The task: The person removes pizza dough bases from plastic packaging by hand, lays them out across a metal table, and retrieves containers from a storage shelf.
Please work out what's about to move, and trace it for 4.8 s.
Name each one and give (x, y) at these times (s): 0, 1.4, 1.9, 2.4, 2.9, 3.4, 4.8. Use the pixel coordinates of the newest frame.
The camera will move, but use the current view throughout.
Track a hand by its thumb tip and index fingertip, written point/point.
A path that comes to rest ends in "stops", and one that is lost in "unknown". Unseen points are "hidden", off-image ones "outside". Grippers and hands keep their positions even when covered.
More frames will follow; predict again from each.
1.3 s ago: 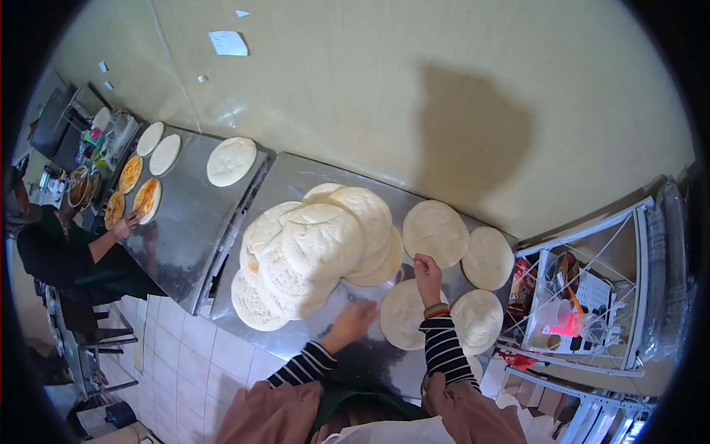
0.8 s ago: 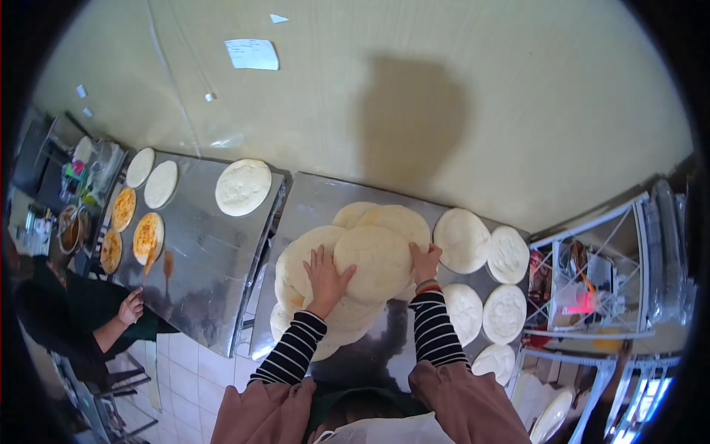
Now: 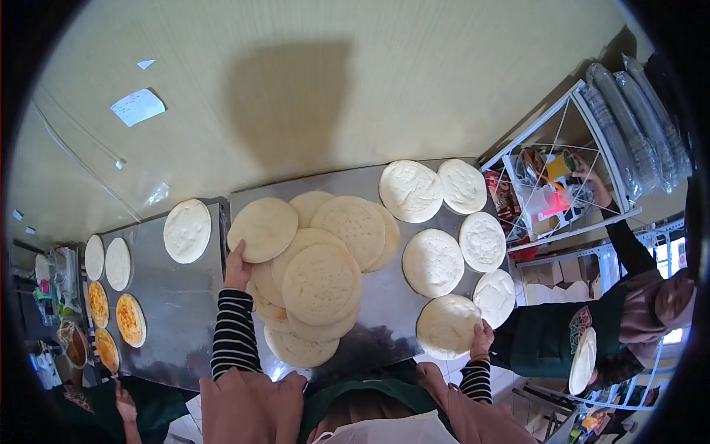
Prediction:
round pizza dough base: (263, 230) (260, 214) stops
pizza dough base with browned spot: (380, 239) hidden (332, 222) (343, 207) stops
round pizza dough base: (348, 232) (352, 229) (414, 309) (412, 307) (390, 314) (267, 338) (189, 304)
round pizza dough base: hidden (386, 217) (429, 295) (425, 298) (410, 304) (245, 292) (148, 263)
round pizza dough base: (319, 284) (319, 284) (319, 284) (319, 284) (319, 284) hidden (309, 294)
left hand: (243, 240)/(247, 235) (302, 231)/(289, 215) (328, 212)/(326, 193) (358, 182)/(353, 162) (319, 295)/(303, 271) (243, 364)/(245, 346) (189, 331)/(182, 341)
right hand: (475, 325)/(480, 318) (384, 236)/(398, 225) (435, 310)/(446, 299) (434, 311)/(441, 299) (426, 324)/(419, 304) (243, 303)/(244, 283) (331, 264)/(336, 245)

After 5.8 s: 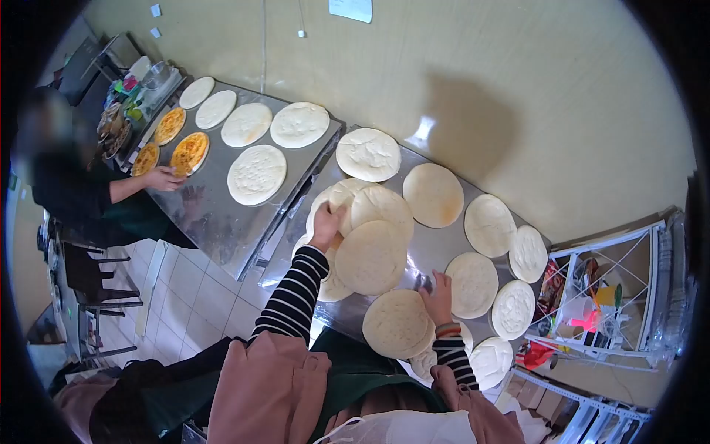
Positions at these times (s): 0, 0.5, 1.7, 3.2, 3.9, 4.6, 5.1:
round pizza dough base: (372, 258) (377, 259) (420, 254) stops
round pizza dough base: (380, 209) (380, 209) (407, 279) (402, 309) stops
round pizza dough base: (342, 203) (325, 215) (288, 247) (224, 233) stops
pizza dough base with browned edge: hidden hidden (345, 214) (308, 234) (333, 207) stops
round pizza dough base: hidden hidden hidden hidden (252, 271) (185, 233) (204, 185)
left hand: (344, 206)/(333, 201) (317, 228)/(314, 220) (264, 250)/(271, 242) (266, 239)/(277, 236) (213, 267)/(239, 262) (168, 252)/(177, 234) (197, 199)/(198, 199)
right hand: (419, 290)/(435, 271) (397, 250)/(403, 246) (426, 280)/(435, 278) (333, 247)/(352, 227) (354, 237)/(372, 232) (345, 300)/(356, 283) (314, 291)/(324, 277)

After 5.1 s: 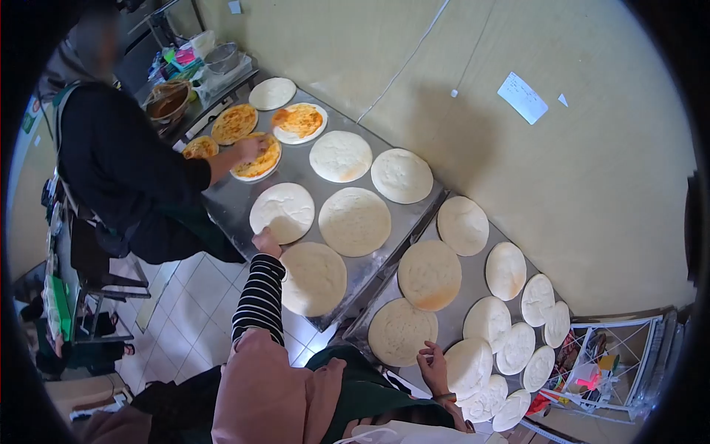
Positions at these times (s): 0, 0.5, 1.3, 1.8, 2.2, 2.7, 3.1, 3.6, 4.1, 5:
round pizza dough base: (282, 213) (292, 196) stops
left hand: (270, 227)/(267, 224) (284, 211)/(271, 203) outside outside outside outside outside outside outside outside
right hand: (420, 357)/(427, 344) (411, 376)/(413, 363) outside outside outside outside (570, 418)/(570, 416) (580, 380)/(584, 377) (613, 381)/(621, 374) (612, 372)/(619, 362)

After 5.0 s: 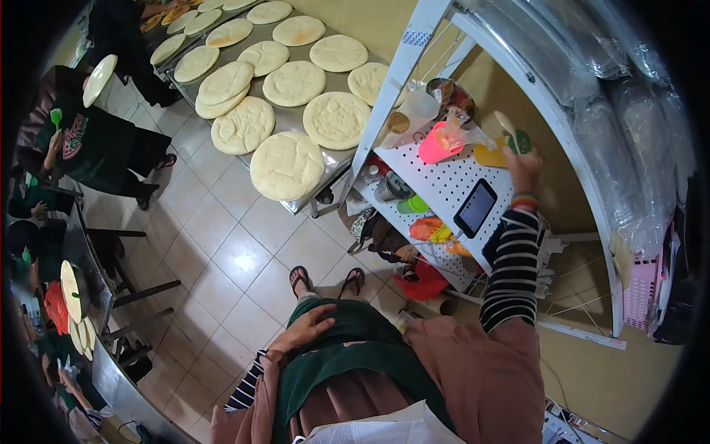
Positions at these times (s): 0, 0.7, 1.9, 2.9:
orange drink cup with green lid: (503, 150) (385, 247) (427, 227) (427, 216)
yellow snack packet: (440, 234) (440, 234) (453, 246) (411, 256)
left hand: (335, 321)/(336, 308) (352, 245)/(360, 258) (417, 215)/(428, 218) (400, 241)/(412, 245)
right hand: (505, 147)/(526, 144) (382, 255)/(410, 234) (456, 252)/(461, 255) (432, 263)/(431, 264)

